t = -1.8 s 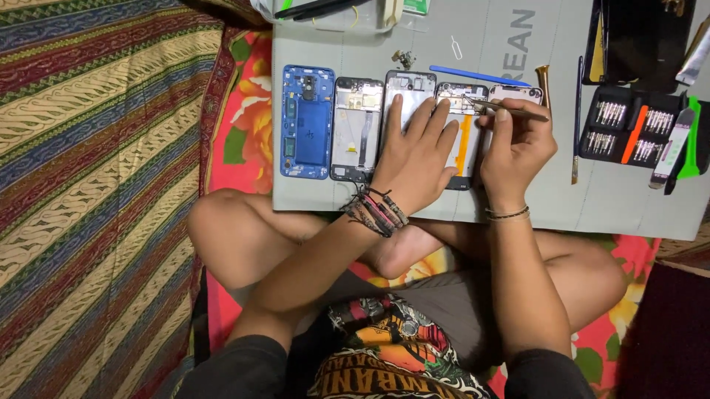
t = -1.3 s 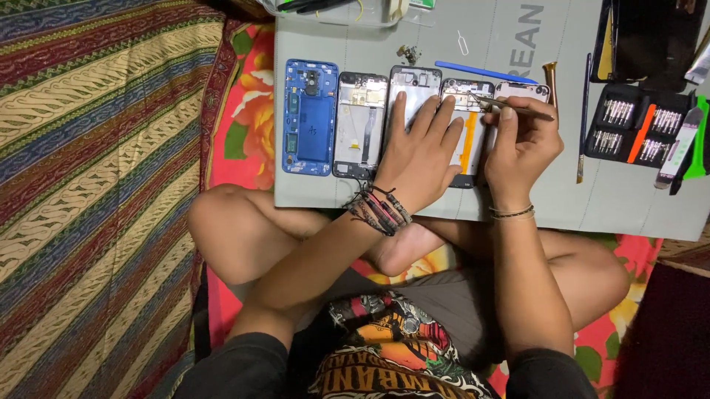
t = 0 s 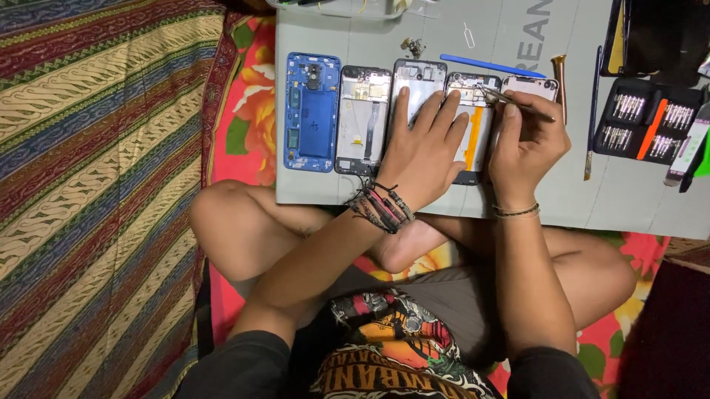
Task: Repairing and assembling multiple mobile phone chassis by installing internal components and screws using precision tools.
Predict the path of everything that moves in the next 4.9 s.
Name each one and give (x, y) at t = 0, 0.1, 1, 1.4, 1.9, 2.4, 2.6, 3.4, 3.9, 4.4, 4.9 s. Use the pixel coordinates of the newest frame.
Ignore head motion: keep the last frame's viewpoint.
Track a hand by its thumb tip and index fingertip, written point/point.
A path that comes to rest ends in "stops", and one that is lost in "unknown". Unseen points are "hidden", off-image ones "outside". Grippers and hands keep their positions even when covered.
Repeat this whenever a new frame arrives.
curved metal tweezers: (517, 104) (515, 103) (511, 106) (511, 107) (528, 113) (571, 165) (568, 170) (540, 167) (544, 164) (555, 171) (552, 170)
left hand: (462, 161)/(463, 115) (461, 161)/(464, 115) (460, 162)/(462, 117) (460, 162)/(462, 117) (459, 161)/(462, 117) (487, 187)/(493, 143) (487, 187)/(493, 152) (483, 178)/(489, 156) (484, 177)/(490, 154) (507, 162)/(512, 146) (504, 167)/(504, 166)
right hand: (515, 99)/(515, 97) (513, 101)/(513, 99) (511, 104)/(510, 99) (509, 104)/(507, 99) (525, 111)/(525, 104) (564, 160)/(571, 157) (564, 165)/(567, 161) (536, 159)/(533, 161) (541, 159)/(539, 159) (559, 172)/(561, 167) (551, 172)/(553, 166)

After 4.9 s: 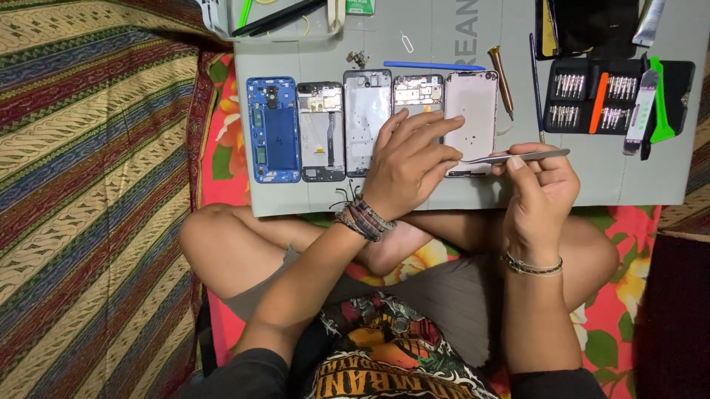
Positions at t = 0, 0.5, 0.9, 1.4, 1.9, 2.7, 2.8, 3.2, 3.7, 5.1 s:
curved metal tweezers: (516, 156) (499, 124) (459, 97) (453, 95) (451, 97) (447, 97) (447, 97) (448, 96) (446, 98) (511, 142)
left hand: (460, 159)/(461, 158) (437, 181)/(439, 155) (426, 181)/(418, 136) (425, 183)/(420, 136) (426, 182)/(420, 137) (426, 181)/(419, 136) (426, 182)/(419, 136) (425, 182)/(420, 137) (426, 181)/(420, 136) (427, 183)/(421, 130)
right hand: (514, 158)/(516, 152) (487, 120)/(493, 117) (453, 96)/(455, 90) (445, 96)/(445, 90) (446, 97)/(444, 91) (444, 95)/(443, 91) (446, 96)/(443, 92) (445, 96)/(444, 91) (444, 98)/(442, 95) (501, 138)/(511, 136)

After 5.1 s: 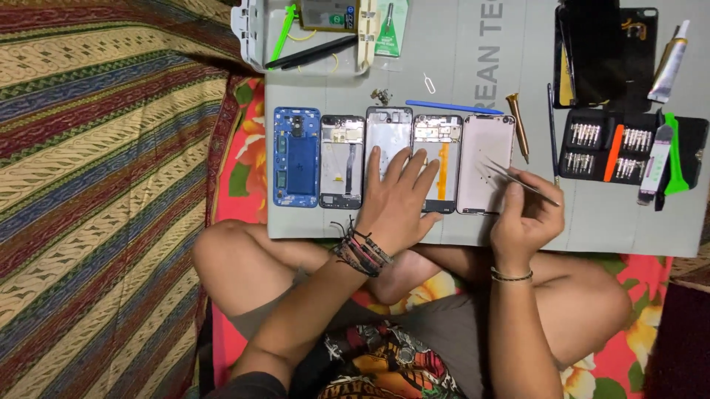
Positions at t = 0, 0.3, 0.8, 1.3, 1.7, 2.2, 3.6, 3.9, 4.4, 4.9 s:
curved metal tweezers: (521, 183) (529, 185) (533, 186) (540, 187) (539, 189) (532, 183) (500, 179) (506, 186) stops
gold precision screwdriver: (519, 127) (519, 127) (519, 127) (519, 127) (519, 127) (519, 127) (519, 127) (519, 127) (519, 117) (521, 110)
left hand: (437, 215)/(435, 164) (449, 215)/(431, 161) (449, 213)/(435, 161) (470, 207)/(449, 160) (480, 202)/(460, 153) (480, 208)/(464, 159) (457, 224)/(449, 173) stops
right hand: (512, 178)/(522, 177) (519, 183)/(528, 180) (523, 183)/(530, 179) (530, 182)/(536, 178) (528, 184)/(534, 182) (523, 181)/(528, 179) (492, 168)/(499, 172) (520, 152)/(531, 147) (512, 133)/(526, 116) (523, 123)/(538, 100)

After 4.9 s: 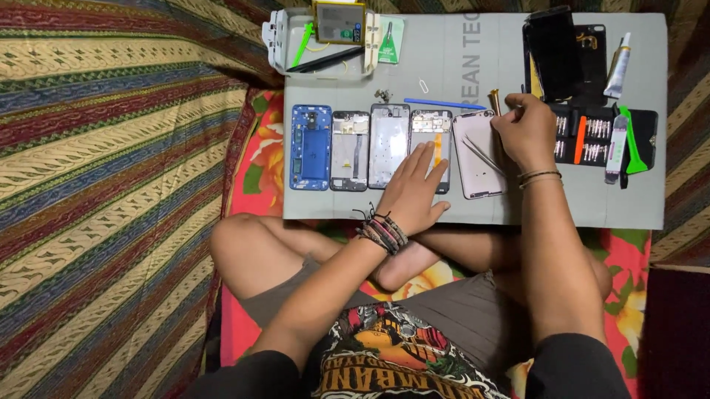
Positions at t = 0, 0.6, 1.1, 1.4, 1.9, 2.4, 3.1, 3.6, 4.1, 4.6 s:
gold precision screwdriver: (497, 111) (537, 140) (508, 178) (487, 186) (475, 176) (466, 127) (461, 98) (458, 98) (452, 90) (444, 93)
pale pink phone back cover: (480, 155) (479, 152) (485, 140) (481, 133) stops
left hand: (447, 203)/(443, 160) (469, 197)/(463, 156) (473, 192)/(466, 146) (441, 199)/(434, 164) (419, 200)/(413, 177) (411, 156)/(416, 125) stops
right hand: (499, 121)/(511, 103) (539, 145)/(545, 137) (511, 179)/(516, 177) (490, 185)/(495, 184) (475, 176)/(479, 175) (462, 125)/(465, 120) (461, 97)/(458, 95) (456, 96)/(455, 95) (441, 94)/(469, 47) (442, 92)/(450, 84)

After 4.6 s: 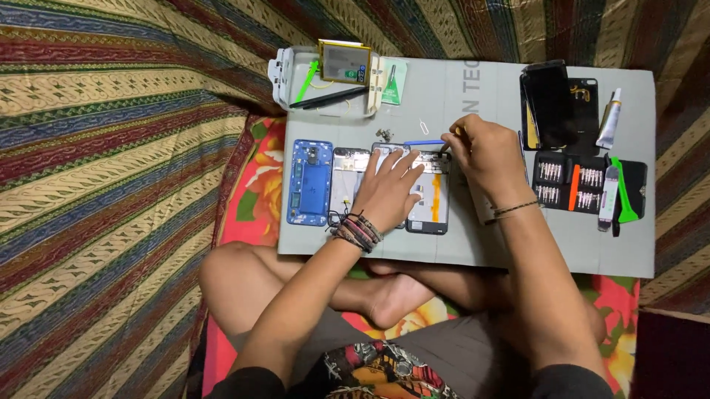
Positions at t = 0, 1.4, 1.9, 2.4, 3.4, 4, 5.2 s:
left hand: (417, 195)/(421, 168) (417, 196)/(420, 165) (417, 196)/(420, 165) (416, 195)/(420, 166) (417, 195)/(421, 166) (418, 196)/(422, 168) (444, 154)/(442, 137)
right hand: (449, 138)/(456, 131) (453, 145)/(468, 137) (434, 138)/(450, 134) (443, 143)/(451, 143) (443, 139)/(443, 142) (433, 139)/(439, 133) (460, 136)/(448, 104)

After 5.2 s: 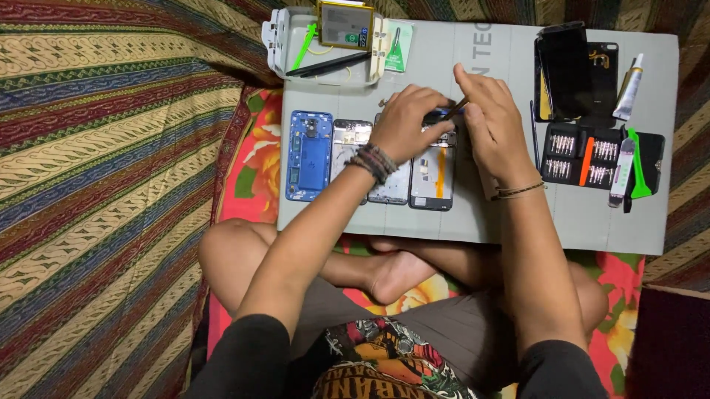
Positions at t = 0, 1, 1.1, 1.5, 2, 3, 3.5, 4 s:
left hand: (449, 126)/(448, 108) (449, 122)/(449, 124) (444, 121)/(443, 125) (444, 123)/(450, 124) (438, 118)/(446, 118) (418, 175)/(420, 147) stops
right hand: (468, 105)/(455, 69) (471, 140)/(481, 117) (457, 122)/(455, 95) (453, 112)/(456, 109) (439, 109)/(449, 91) (459, 119)/(472, 111) (455, 112)/(462, 109) (458, 118)/(462, 112)

